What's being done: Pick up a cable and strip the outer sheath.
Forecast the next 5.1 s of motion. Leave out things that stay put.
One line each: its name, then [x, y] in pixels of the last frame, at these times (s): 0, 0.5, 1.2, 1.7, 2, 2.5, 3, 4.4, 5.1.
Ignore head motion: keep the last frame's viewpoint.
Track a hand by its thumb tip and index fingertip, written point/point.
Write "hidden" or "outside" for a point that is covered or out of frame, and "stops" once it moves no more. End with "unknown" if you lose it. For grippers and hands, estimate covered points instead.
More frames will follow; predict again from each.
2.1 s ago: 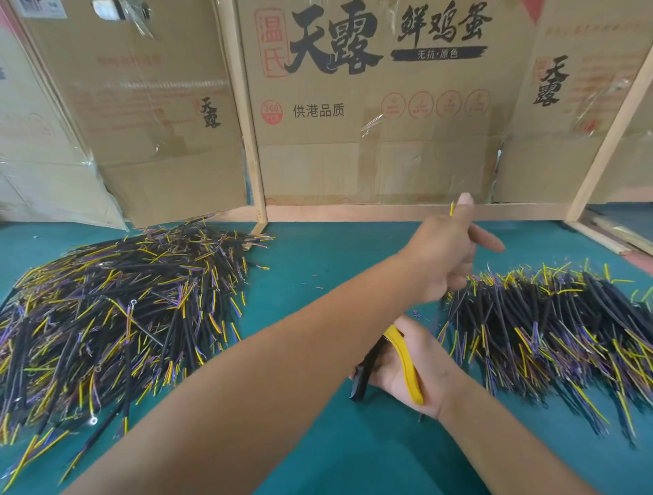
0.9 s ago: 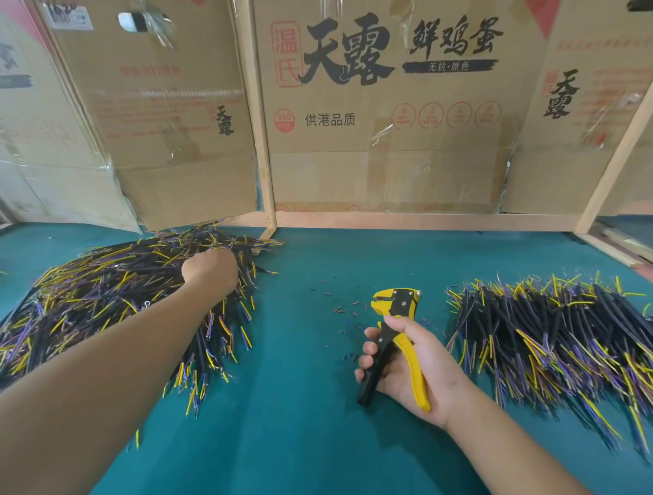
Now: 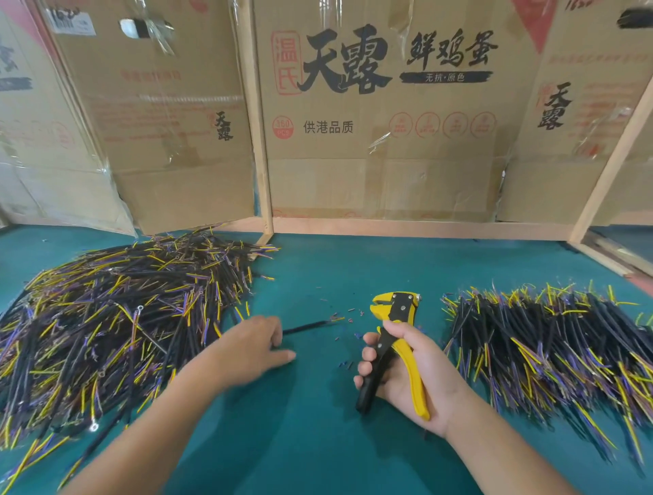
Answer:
yellow and black wire stripper: [394, 338] [390, 332] [389, 335] [383, 333] [381, 330] stops
black cable with colored wires: [272, 290] [305, 328] [300, 280] [347, 348] [350, 360] [311, 327] [288, 352] [285, 333] [284, 324]
left hand: [295, 348]/[275, 344] [307, 325]/[300, 316] [296, 296]/[305, 273] [366, 323]/[346, 356] [361, 329]/[352, 312] [294, 288]/[305, 298] [284, 304]/[278, 317] [300, 295]/[307, 293] [303, 309]/[300, 298]

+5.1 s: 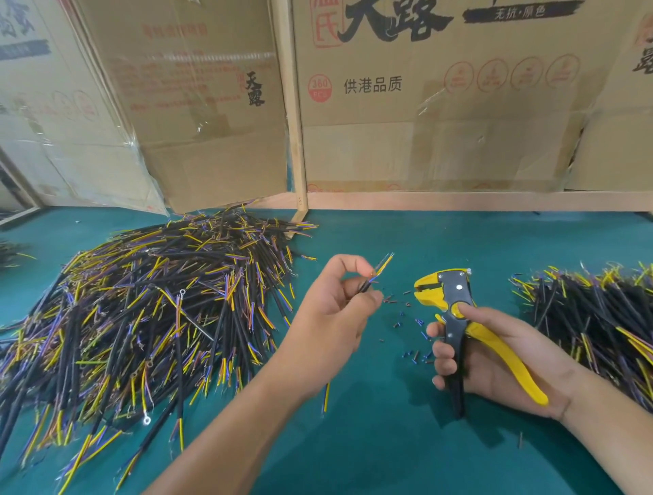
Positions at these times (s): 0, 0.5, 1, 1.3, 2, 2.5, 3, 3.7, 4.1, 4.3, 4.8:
yellow and black wire stripper: [457, 320] [459, 319] [459, 321] [460, 318] [449, 330] [446, 338] [457, 328] [450, 331] [443, 345] [442, 348] [442, 353]
black cable with colored wires: [352, 311] [361, 305] [350, 322] [350, 330] [378, 344] [386, 356] [371, 357] [361, 340] [348, 335] [348, 331] [352, 330]
left hand: [374, 294]/[371, 281] [383, 286]/[378, 294] [375, 279]/[379, 292] [365, 277]/[374, 300] [406, 299]/[406, 320] [418, 303]/[432, 331] [392, 289]/[410, 321] [377, 312]/[359, 332] [365, 310]/[349, 325] [364, 307]/[352, 325] [371, 300]/[358, 323]
right hand: [451, 311]/[426, 335] [450, 312]/[426, 335] [450, 311]/[426, 337] [447, 309]/[422, 332] [438, 328]/[408, 342] [404, 347]/[400, 348] [436, 333]/[415, 334] [426, 333]/[408, 340] [418, 350]/[400, 368] unknown

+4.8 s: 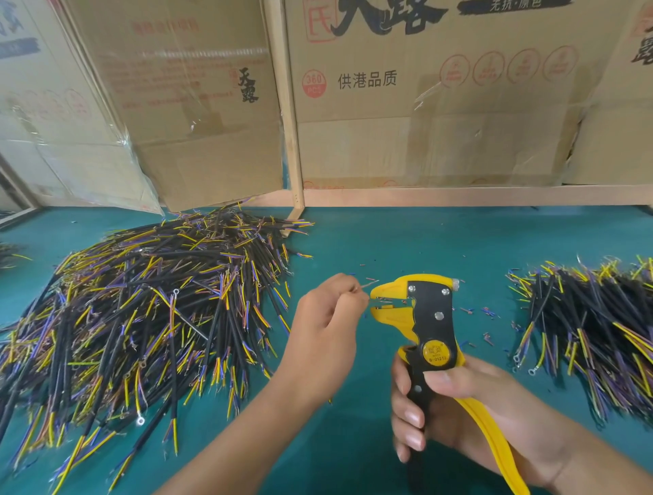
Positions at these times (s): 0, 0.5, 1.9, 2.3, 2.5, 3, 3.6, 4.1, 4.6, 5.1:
yellow and black wire stripper: [435, 351] [435, 357] [456, 321] [451, 332] [448, 338] [441, 354] [446, 354] [468, 320] hidden hidden
black cable with colored wires: [344, 329] [347, 325] [341, 305] [352, 310] [359, 316] [363, 316] [364, 318] [354, 305] hidden hidden
left hand: [362, 298]/[349, 321] [362, 298]/[352, 319] [363, 292]/[336, 319] [371, 304]/[342, 322] [380, 311]/[353, 325] [384, 312]/[357, 323] [383, 319]/[357, 326] [368, 298]/[346, 316] unknown

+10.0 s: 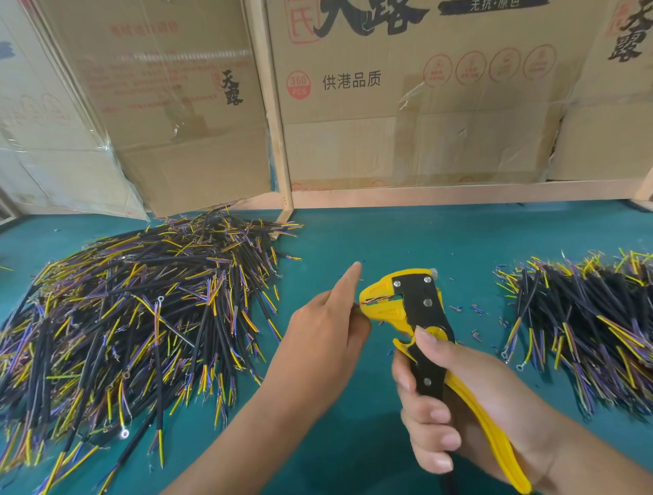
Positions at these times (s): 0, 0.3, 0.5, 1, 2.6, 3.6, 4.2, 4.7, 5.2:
yellow and black wire stripper: hidden hidden hidden [469, 308] [451, 318] [390, 324] [399, 320] [391, 324] [389, 324]
black cable with ring terminal: hidden hidden hidden hidden hidden hidden [307, 304] [313, 306] [279, 267]

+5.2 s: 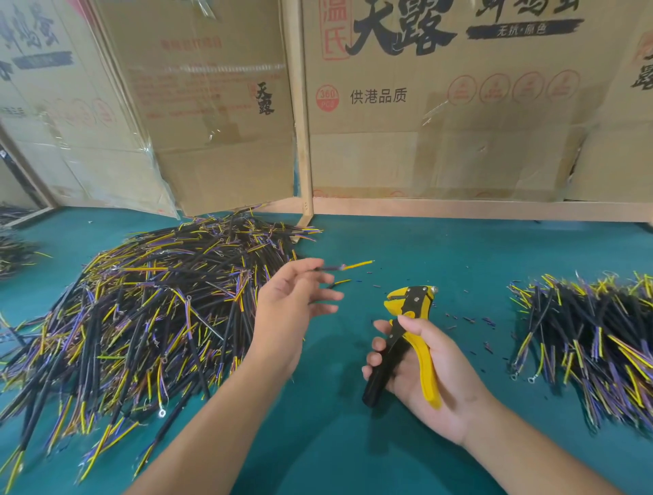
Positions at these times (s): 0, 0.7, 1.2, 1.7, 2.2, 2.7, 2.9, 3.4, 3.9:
yellow and black wire stripper: [407, 330] [406, 330] [396, 331] [391, 335] stops
black cable with ring terminal: [306, 270] [307, 278] [336, 280] [331, 280] [328, 276] [302, 306] [299, 309] [308, 255] [311, 262]
left hand: [310, 281]/[323, 270] [305, 271]/[310, 286] [329, 272]/[332, 292] [326, 264]/[333, 256] [323, 261]/[332, 254] [301, 299]/[294, 302] [301, 307]/[295, 305] [307, 268]/[314, 278] [314, 271]/[319, 245]
right hand: [393, 316]/[370, 321] [393, 319]/[371, 322] [367, 348]/[355, 332] [362, 362]/[347, 340] [362, 361]/[346, 340] [369, 353]/[351, 336] stops

